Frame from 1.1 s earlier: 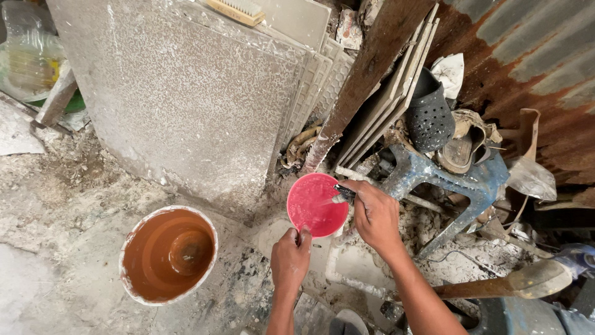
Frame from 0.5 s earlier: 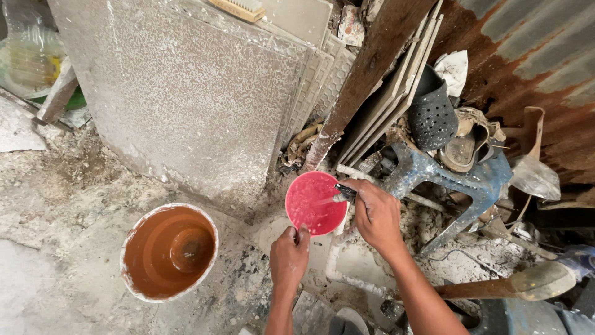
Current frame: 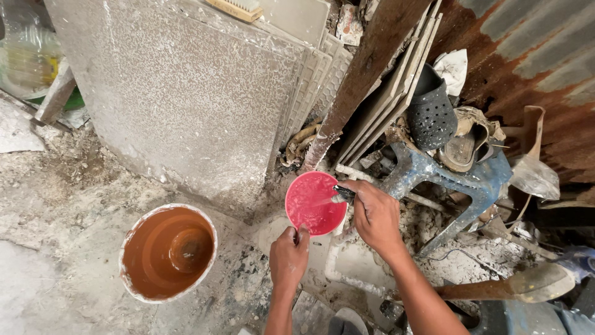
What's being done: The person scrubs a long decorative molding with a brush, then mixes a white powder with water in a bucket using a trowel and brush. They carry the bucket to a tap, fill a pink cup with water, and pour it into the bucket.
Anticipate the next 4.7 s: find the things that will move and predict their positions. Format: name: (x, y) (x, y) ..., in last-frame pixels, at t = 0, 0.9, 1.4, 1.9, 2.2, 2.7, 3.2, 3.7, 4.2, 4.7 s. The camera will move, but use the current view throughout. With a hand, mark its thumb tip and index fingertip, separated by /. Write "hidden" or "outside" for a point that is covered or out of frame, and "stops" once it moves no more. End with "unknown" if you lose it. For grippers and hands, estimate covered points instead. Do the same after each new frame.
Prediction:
pink plastic cup with handle: (316, 203) (310, 203) (265, 212) (174, 258) (161, 271) (166, 266) (136, 281) (121, 282) (147, 244) (322, 215)
black tap handle: (346, 193) (370, 193) (353, 202) stops
left hand: (303, 228)/(301, 246) (299, 228)/(297, 247) (256, 240)/(257, 260) (182, 286)/(195, 297) (176, 296)/(181, 309) (180, 287)/(184, 300) (164, 295)/(164, 308) (163, 294)/(156, 302) (190, 265)/(178, 266) (312, 243)/(304, 248)
right hand: (361, 193)/(345, 184) (372, 206)/(358, 217) (342, 255)/(337, 260) (235, 253)/(233, 242) (217, 256)/(222, 248) (223, 262)/(223, 254) (225, 262)/(224, 252) (236, 245)/(233, 243) (324, 246)/(307, 247) (353, 197)/(349, 179)

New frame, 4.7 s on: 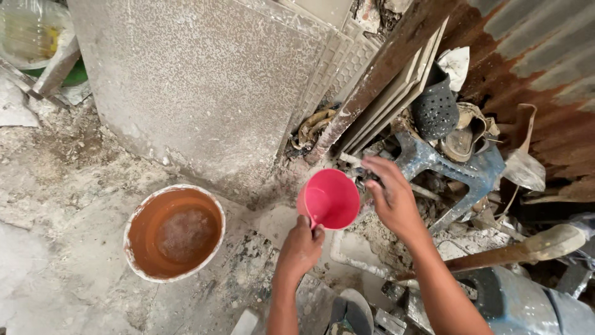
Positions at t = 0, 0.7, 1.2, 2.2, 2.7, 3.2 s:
pink plastic cup with handle: (329, 199) (326, 189) (321, 183) stops
black tap handle: (367, 174) (360, 164) (360, 167) stops
left hand: (319, 225)/(311, 230) (321, 216)/(311, 225) (315, 211)/(309, 222) stops
right hand: (366, 178)/(362, 161) (355, 167)/(354, 156) (366, 170)/(356, 158) (374, 180)/(356, 164) stops

